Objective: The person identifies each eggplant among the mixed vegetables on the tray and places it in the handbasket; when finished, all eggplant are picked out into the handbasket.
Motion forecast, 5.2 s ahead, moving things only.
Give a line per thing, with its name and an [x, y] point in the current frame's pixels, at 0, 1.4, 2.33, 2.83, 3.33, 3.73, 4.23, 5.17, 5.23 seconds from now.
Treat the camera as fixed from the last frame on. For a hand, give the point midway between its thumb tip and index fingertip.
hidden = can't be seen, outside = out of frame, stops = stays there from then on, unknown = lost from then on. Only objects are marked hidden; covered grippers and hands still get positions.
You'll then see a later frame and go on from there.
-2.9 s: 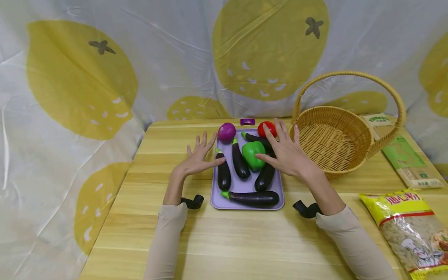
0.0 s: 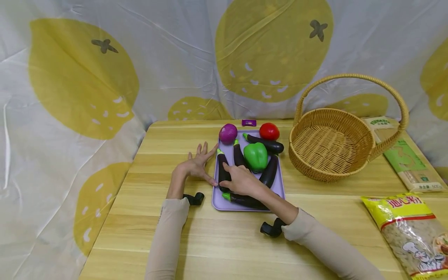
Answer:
dark purple eggplant: [224, 173] [280, 131] [337, 134] [339, 130] [341, 129] [339, 134] [338, 136] [337, 141] [337, 141]
right hand: [217, 174] [282, 133] [339, 134] [346, 129] [349, 127] [348, 133] unknown

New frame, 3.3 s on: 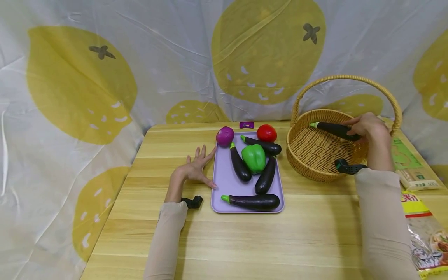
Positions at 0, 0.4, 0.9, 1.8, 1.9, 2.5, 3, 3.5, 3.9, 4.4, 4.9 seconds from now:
dark purple eggplant: [337, 130] [335, 135] [334, 137] [333, 142] stops
dark purple eggplant: [253, 202] [253, 202] [253, 202] [253, 202] [253, 202] [252, 202] [250, 205] [250, 206] [250, 203] [254, 184] [294, 140]

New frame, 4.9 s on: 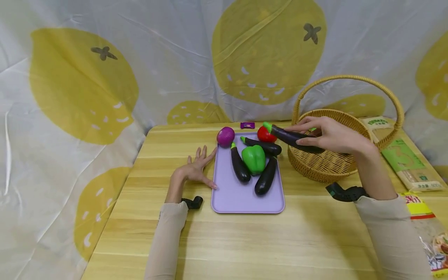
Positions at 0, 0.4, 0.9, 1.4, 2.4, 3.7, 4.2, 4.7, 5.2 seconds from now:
dark purple eggplant: [295, 140] [327, 129] [328, 135] [326, 138] [328, 142] [329, 146] stops
right hand: [287, 137] [315, 124] [317, 129] [315, 134] [316, 138] [278, 132] [262, 143] [258, 143] [256, 144]

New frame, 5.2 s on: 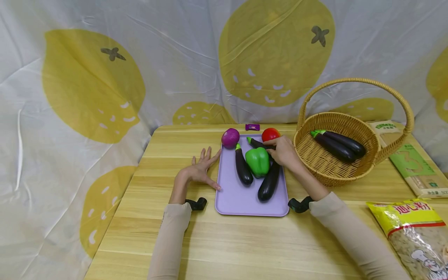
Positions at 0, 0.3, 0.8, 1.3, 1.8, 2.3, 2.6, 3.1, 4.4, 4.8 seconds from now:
dark purple eggplant: [266, 148] [266, 148] [265, 148] [268, 140] [303, 130] [331, 144] [334, 148] [334, 149] [324, 155] [326, 153]
right hand: [261, 146] [261, 145] [261, 145] [266, 136] [299, 124] [329, 137] [330, 140] [326, 139] [317, 147] [312, 139]

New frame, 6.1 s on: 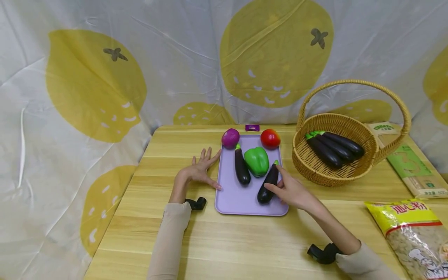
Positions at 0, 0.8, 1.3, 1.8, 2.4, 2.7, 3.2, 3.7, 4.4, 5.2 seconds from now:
dark purple eggplant: [268, 184] [269, 185] [270, 182] [274, 177] [275, 173] [280, 164] [297, 143] [322, 142] [326, 151] [318, 154]
right hand: [267, 175] [267, 176] [269, 175] [272, 172] [271, 168] [277, 158] [293, 136] [316, 134] [313, 146] [306, 151]

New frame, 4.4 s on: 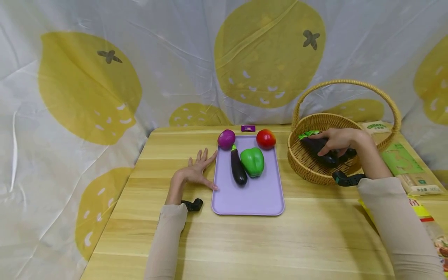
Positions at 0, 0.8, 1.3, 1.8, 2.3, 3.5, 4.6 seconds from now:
dark purple eggplant: [320, 150] [313, 154] [311, 156] [310, 158] hidden [311, 158] [311, 158]
right hand: [308, 145] [301, 150] [298, 151] [299, 150] [274, 146] [229, 170] [229, 180]

